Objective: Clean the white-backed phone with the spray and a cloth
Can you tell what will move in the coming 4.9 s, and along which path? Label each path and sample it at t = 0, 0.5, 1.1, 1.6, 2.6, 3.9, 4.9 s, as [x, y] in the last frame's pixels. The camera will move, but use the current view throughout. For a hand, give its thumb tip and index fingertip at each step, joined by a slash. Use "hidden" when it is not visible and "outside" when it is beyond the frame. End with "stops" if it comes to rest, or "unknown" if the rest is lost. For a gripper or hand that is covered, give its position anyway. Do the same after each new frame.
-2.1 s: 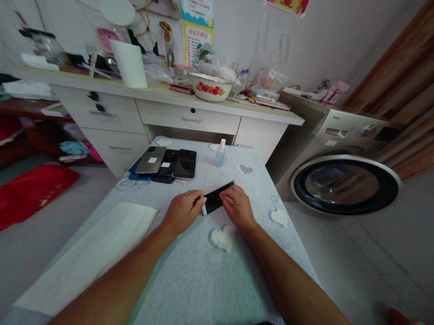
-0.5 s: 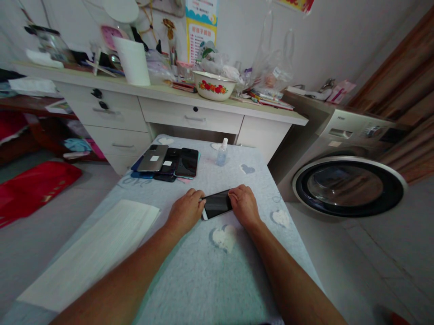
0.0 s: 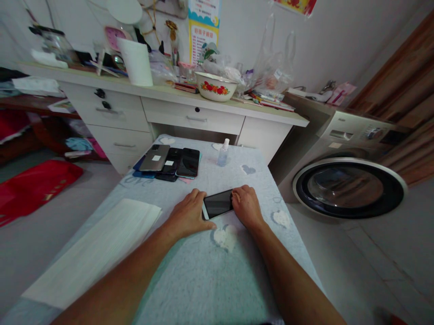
small orange cloth: hidden hidden hidden hidden hidden [217, 200] [217, 219]
right hand: [235, 196]/[231, 194] [228, 193]/[223, 196] [225, 197]/[220, 197] [222, 198]/[217, 200] [222, 197]/[218, 200] [219, 200]/[213, 200] [214, 217]/[212, 223]

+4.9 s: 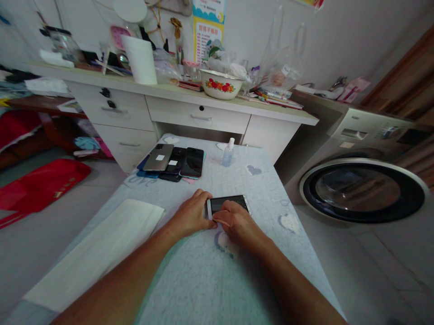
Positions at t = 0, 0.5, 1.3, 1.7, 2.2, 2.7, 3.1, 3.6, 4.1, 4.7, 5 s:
small orange cloth: [222, 221] [245, 215] [248, 200] [244, 208] [242, 205] [250, 202] [256, 209] [249, 213] [234, 218] [232, 216] [224, 220]
right hand: [219, 220]/[216, 226] [242, 215]/[236, 222] [245, 200]/[240, 200] [240, 208]/[235, 211] [238, 204]/[233, 206] [247, 201]/[242, 201] [253, 214]/[247, 214] [248, 216]/[241, 220] [230, 220]/[226, 224] [229, 216]/[225, 219] [221, 219]/[216, 222]

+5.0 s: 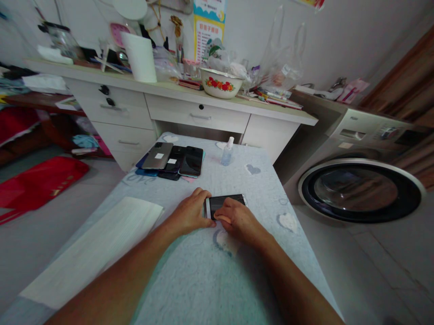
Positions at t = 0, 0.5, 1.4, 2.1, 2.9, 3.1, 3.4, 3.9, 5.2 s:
small orange cloth: [223, 218] [236, 206] [251, 202] [258, 209] [257, 198] [257, 199] hidden hidden [251, 225]
left hand: [214, 224]/[212, 201] [214, 224]/[212, 201] [214, 223]/[212, 202] [213, 224]/[212, 202] [213, 221]/[214, 197] [213, 219]/[213, 197] [214, 216]/[210, 195] [217, 222]/[209, 198] [208, 212]/[211, 188]
right hand: [220, 217]/[215, 220] [233, 204]/[228, 205] [248, 203]/[243, 203] [254, 217]/[251, 218] [252, 196]/[248, 197] [252, 198]/[247, 198] [243, 199]/[252, 209] [248, 199]/[243, 201] [243, 212]/[239, 187]

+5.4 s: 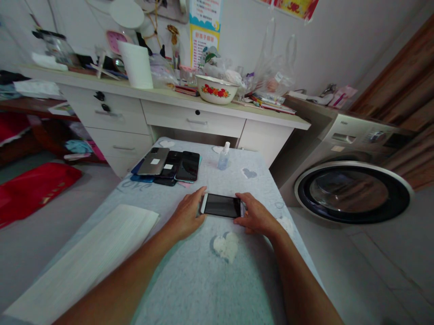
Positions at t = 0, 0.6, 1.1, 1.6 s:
white smartphone with black screen: [222, 206] [222, 203] [230, 195] [221, 210]
right hand: [237, 221]/[235, 195] [228, 221]/[236, 204] [235, 212]/[242, 194] [232, 228]/[230, 203]

